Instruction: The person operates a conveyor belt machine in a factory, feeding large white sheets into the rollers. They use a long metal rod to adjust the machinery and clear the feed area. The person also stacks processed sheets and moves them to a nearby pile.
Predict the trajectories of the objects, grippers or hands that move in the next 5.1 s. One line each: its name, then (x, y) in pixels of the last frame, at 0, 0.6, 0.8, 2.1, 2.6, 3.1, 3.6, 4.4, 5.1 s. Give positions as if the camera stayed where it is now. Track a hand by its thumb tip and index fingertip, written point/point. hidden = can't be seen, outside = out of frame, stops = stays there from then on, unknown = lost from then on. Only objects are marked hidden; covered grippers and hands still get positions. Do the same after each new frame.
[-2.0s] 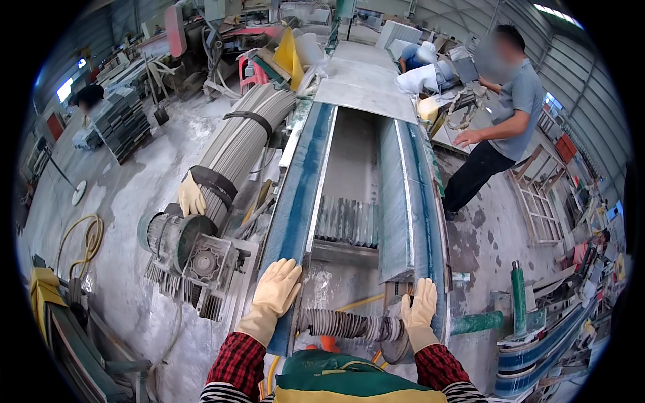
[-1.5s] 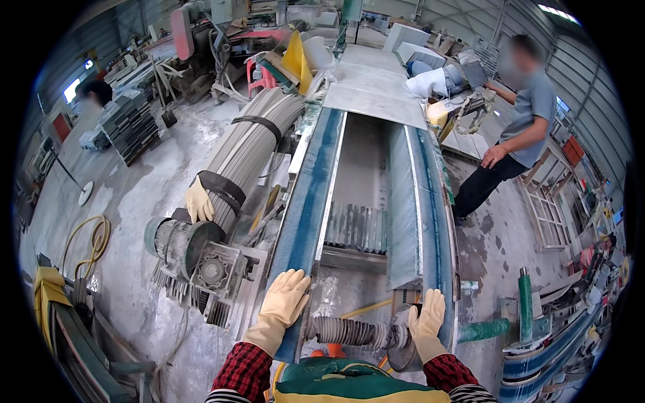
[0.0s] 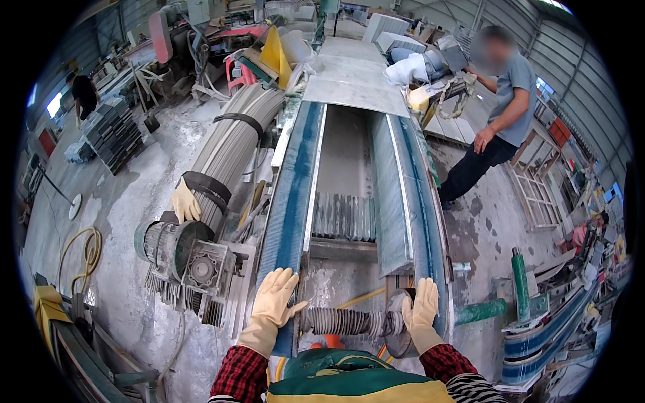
left hand: (304, 302)/(297, 277) (300, 302)/(297, 280) (299, 301)/(297, 281) (302, 266)/(303, 248) (300, 268)/(300, 251) (298, 287)/(296, 268) (300, 300)/(298, 280) (308, 311)/(306, 294) (299, 309)/(301, 293)
right hand: (407, 299)/(424, 280) (406, 301)/(423, 282) (406, 302)/(423, 283) (339, 138)/(343, 126) (296, 217)/(298, 200) (295, 208)/(298, 193) (296, 214)/(300, 195) (293, 215)/(294, 196) (287, 216)/(290, 198)

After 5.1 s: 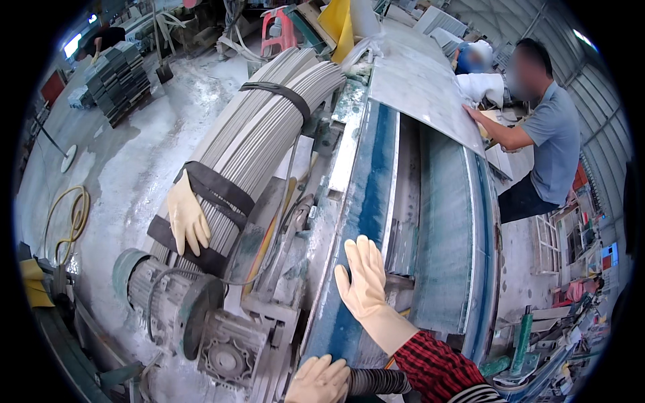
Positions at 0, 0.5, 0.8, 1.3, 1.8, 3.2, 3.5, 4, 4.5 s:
white marble slab: (425, 103) (425, 103) (425, 103) (425, 103) (423, 114) (420, 172) (418, 208) (418, 279) (427, 290)
left hand: (343, 387)/(347, 370) (368, 263)/(373, 236) (373, 253)/(377, 226) (365, 259)/(369, 237) (362, 266)/(365, 244) (360, 245)/(361, 224) (349, 348)/(347, 329) outside/(312, 392) (334, 402)/(327, 381)
right hand: (342, 268)/(351, 244) (393, 219)/(399, 197) (419, 174)/(424, 156) (422, 136)/(429, 122) (426, 124)/(428, 118) (429, 198)/(434, 183) (431, 237)/(436, 219) (469, 318)/(463, 294) (489, 327)/(477, 301)

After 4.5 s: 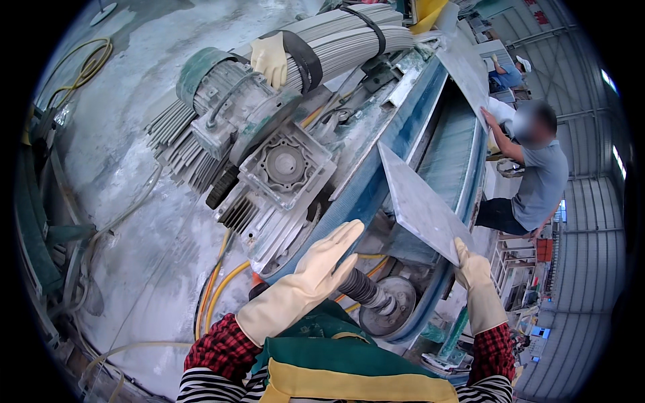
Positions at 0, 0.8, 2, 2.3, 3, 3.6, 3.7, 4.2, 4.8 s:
white marble slab: (425, 209) (425, 212) (422, 219) (421, 220) (457, 268) (454, 259) (453, 258) (455, 265) (452, 266)
left hand: (352, 258)/(360, 226) (387, 168)/(394, 163) (419, 270)/(411, 232) (424, 252)/(405, 230) (387, 248)/(391, 245) (376, 216)/(373, 212) (381, 214)/(377, 210) (416, 238)/(411, 223) (377, 227)/(363, 204)
right hand: (460, 265)/(457, 237) (455, 274)/(453, 251) (459, 266)/(455, 241) (451, 268)/(449, 243) (419, 275)/(425, 263) (465, 284)/(448, 283) (463, 286)/(445, 285) (451, 294)/(442, 288) (461, 305)/(476, 298)

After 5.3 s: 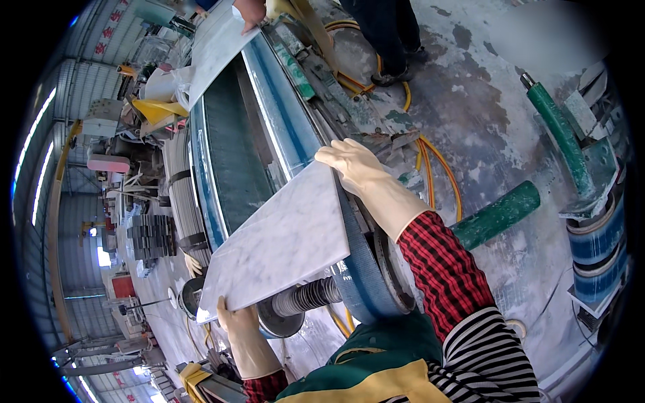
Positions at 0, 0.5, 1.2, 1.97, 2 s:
white marble slab: (280, 240) (276, 244) (278, 251) (270, 258) (270, 257)
left hand: (225, 298)/(231, 283) (226, 290)/(233, 274) (250, 290)/(261, 274) (247, 301)/(261, 292) (248, 300)/(264, 292)
right hand: (342, 166)/(320, 159) (358, 229)/(340, 224) (293, 285)/(298, 281) (351, 254)/(358, 264) (350, 254)/(357, 265)

